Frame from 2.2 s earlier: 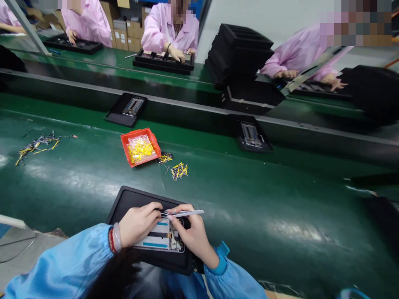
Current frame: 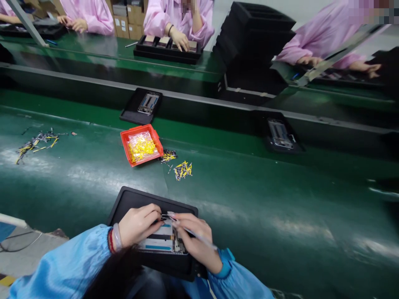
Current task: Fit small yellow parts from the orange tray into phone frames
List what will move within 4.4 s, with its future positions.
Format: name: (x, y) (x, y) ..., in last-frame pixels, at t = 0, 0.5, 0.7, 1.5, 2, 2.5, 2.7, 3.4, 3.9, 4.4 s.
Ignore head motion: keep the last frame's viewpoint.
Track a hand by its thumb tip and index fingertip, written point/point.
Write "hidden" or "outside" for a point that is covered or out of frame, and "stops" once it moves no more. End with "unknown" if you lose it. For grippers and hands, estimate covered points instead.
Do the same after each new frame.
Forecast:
silver tweezers: (193, 233) (191, 222) (188, 233) (187, 225) (188, 221) (202, 214) (205, 212) (200, 217) (202, 223) (192, 225)
left hand: (163, 219)/(159, 221) (163, 220)/(160, 221) (163, 220)/(160, 221) (162, 221)/(159, 223) (165, 229)/(160, 226) (165, 223)/(163, 223) (163, 222)/(162, 219) (159, 213)/(162, 217) (156, 208)/(158, 213) (158, 212)/(159, 217)
right hand: (176, 223)/(173, 226) (174, 220)/(174, 220) (174, 226)/(168, 228) (172, 223)/(166, 220) (173, 221)/(172, 222) (188, 213)/(189, 211) (191, 210)/(193, 207) (186, 211)/(185, 207) (185, 221)/(189, 217) (178, 222)/(180, 223)

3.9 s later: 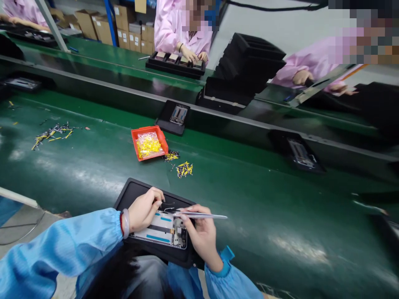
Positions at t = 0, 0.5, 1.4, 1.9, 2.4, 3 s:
silver tweezers: (201, 216) (192, 217) (193, 219) (194, 230) (193, 220) (190, 227)
right hand: (185, 213)/(189, 210) (178, 215)/(181, 215) (178, 217)/(181, 219) (179, 222)/(181, 224) (177, 218)/(180, 217) (174, 220)/(172, 224)

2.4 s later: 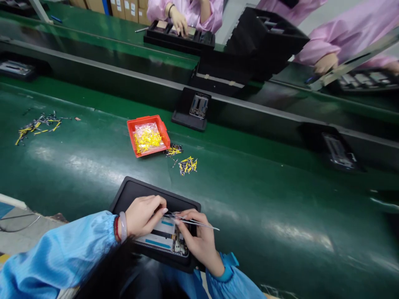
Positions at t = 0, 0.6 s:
silver tweezers: (196, 223) (193, 230)
right hand: (179, 219)/(182, 219) (175, 222)/(173, 227)

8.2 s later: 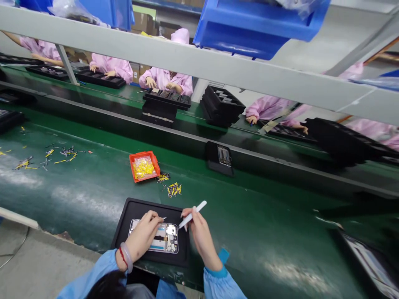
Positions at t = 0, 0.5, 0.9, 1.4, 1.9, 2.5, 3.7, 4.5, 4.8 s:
silver tweezers: (193, 214) (182, 216) (184, 218) (184, 221) (183, 222) (183, 222) (180, 216) stops
left hand: (157, 224)/(165, 226) (153, 223)/(162, 224) (156, 222)/(162, 223) (158, 222)/(162, 225) (157, 229)/(164, 228) (159, 231)/(164, 227) (163, 235)/(165, 227) (154, 225)/(158, 226) (154, 223)/(157, 225)
right hand: (193, 207)/(183, 216) (174, 219)/(176, 217) (176, 220)/(177, 220) (175, 222)/(176, 223) (175, 222)/(175, 224) (175, 222)/(176, 224) (171, 218)/(176, 214) stops

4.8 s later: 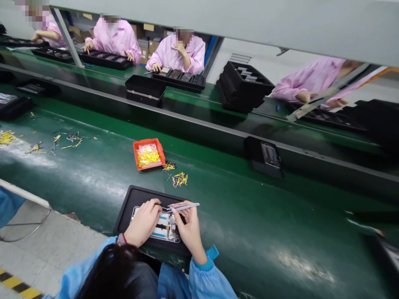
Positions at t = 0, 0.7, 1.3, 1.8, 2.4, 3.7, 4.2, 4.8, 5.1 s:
silver tweezers: (184, 207) (183, 208) (181, 208) (177, 210) (178, 210) (180, 210) (186, 212) (177, 213) (183, 210)
left hand: (157, 210)/(160, 213) (155, 211)/(161, 213) (152, 210)/(160, 212) (155, 210)/(159, 213) (155, 211)/(157, 215) (156, 216)/(160, 215) stops
right hand: (173, 209)/(178, 206) (173, 209)/(177, 206) (171, 210)/(176, 208) (169, 211)/(167, 211) (169, 210)/(169, 210) (171, 211)/(170, 211) (176, 211)/(177, 211) (170, 213)/(167, 212) (173, 211)/(173, 204)

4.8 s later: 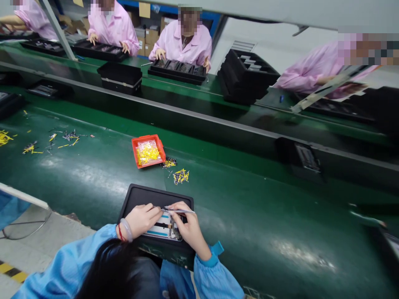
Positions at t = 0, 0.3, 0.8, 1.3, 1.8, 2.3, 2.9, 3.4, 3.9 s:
silver tweezers: (179, 211) (184, 207) (185, 214) (177, 215) (177, 212) (176, 211) (177, 210) (186, 208) (194, 205)
right hand: (171, 211)/(168, 210) (174, 209)/(174, 202) (177, 213)/(176, 214) (171, 214)/(166, 214) (172, 213)/(168, 213) stops

